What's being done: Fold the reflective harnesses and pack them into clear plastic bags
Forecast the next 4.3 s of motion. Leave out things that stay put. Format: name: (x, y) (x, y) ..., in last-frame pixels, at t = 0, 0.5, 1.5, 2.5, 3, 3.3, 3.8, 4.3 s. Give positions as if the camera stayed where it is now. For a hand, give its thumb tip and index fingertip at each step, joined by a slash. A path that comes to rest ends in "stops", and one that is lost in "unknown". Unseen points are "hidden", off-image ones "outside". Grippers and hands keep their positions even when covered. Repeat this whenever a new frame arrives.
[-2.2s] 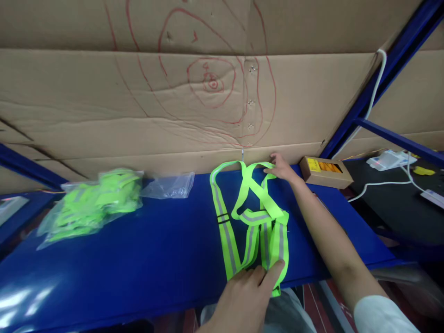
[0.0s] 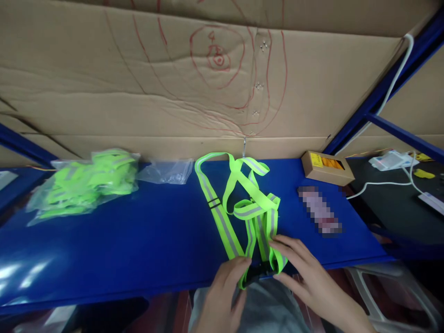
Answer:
neon yellow reflective harness: (244, 211) (244, 213) (240, 217) (235, 212) (231, 207) (231, 206) (233, 208) (235, 201)
left hand: (240, 285)/(251, 262) (245, 288)/(262, 278) (253, 220)/(266, 214) (252, 206)/(260, 197) (258, 236)/(259, 231) (253, 230)/(256, 226) (257, 232)/(261, 228) (256, 243)/(265, 224)
right hand: (279, 274)/(269, 242) (280, 284)/(263, 264) (271, 278)/(254, 272) (263, 261)/(260, 267) (265, 265)/(265, 273) (250, 262)/(248, 257) (260, 278)/(247, 272) (243, 263)/(242, 256)

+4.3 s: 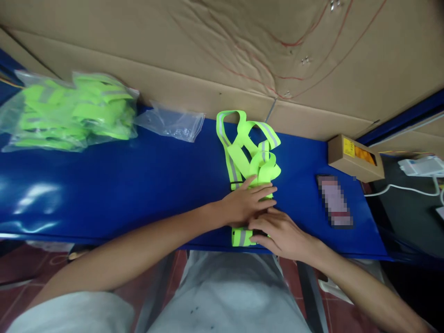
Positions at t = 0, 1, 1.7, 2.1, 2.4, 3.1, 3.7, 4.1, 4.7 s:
neon yellow reflective harness: (248, 174) (243, 183) (246, 198) (244, 188) (244, 187) (241, 179) (238, 183) (239, 185) (241, 179)
left hand: (262, 220)/(275, 204) (260, 184)/(268, 176) (269, 186)/(270, 175) (268, 172)/(266, 172) (269, 172)/(267, 171) (273, 170)/(266, 179) (261, 173)/(263, 170) (256, 164)/(256, 162) (255, 157)/(256, 161)
right hand: (250, 239)/(249, 231) (244, 252)/(242, 225) (243, 271)/(243, 245) (244, 225)/(240, 219) (236, 241)/(235, 211) (234, 206)/(239, 202) (236, 224)/(236, 209) (236, 203)/(234, 202) (242, 195)/(233, 187)

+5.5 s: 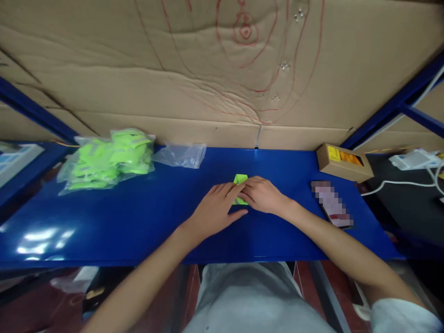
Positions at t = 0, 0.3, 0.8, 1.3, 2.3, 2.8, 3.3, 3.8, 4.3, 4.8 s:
neon yellow reflective harness: (241, 189) (246, 190) (252, 182) (251, 184) (253, 189) (260, 179) (261, 184) (256, 187) (257, 181) (256, 176)
clear plastic bag: (181, 155) (181, 155) (181, 155) (181, 155) (181, 155) (217, 160) (222, 165) (227, 158) (233, 150) (229, 157)
left hand: (245, 207)/(246, 187) (244, 201)/(247, 189) (247, 169)/(244, 167) (250, 176)/(245, 175) (249, 186)/(247, 173) (225, 168)/(225, 167) (243, 178)/(242, 176) (245, 182)/(250, 178) (240, 176)/(244, 169) (249, 187)/(254, 185)
right hand: (237, 198)/(240, 194) (245, 202)/(241, 192) (247, 162)/(250, 169) (256, 197)/(251, 176) (253, 192)/(255, 188) (256, 179)/(256, 181) (256, 184)/(258, 187) (251, 188)/(253, 166) (255, 181)/(255, 166) (256, 179)/(256, 167)

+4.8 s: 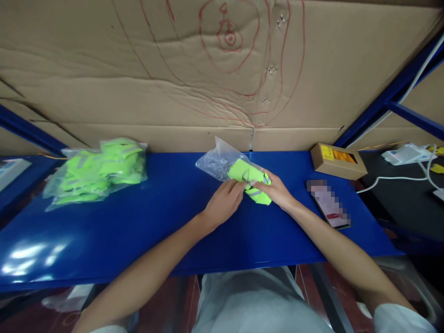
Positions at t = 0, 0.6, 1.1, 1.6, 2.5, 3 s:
neon yellow reflective harness: (250, 180) (249, 179) (256, 173) (248, 180) (241, 181) (248, 182)
clear plastic bag: (222, 162) (227, 166) (230, 153) (232, 172) (232, 173) (242, 180)
left hand: (243, 192)/(249, 189) (243, 193)/(242, 195) (245, 179)/(250, 181) (261, 188)/(259, 178) (243, 178)/(249, 177) (265, 198)/(264, 197)
right hand: (250, 183)/(250, 171) (250, 181)/(259, 181) (260, 170)/(254, 170) (256, 180)/(265, 161) (249, 196)/(249, 166) (250, 186)/(252, 173)

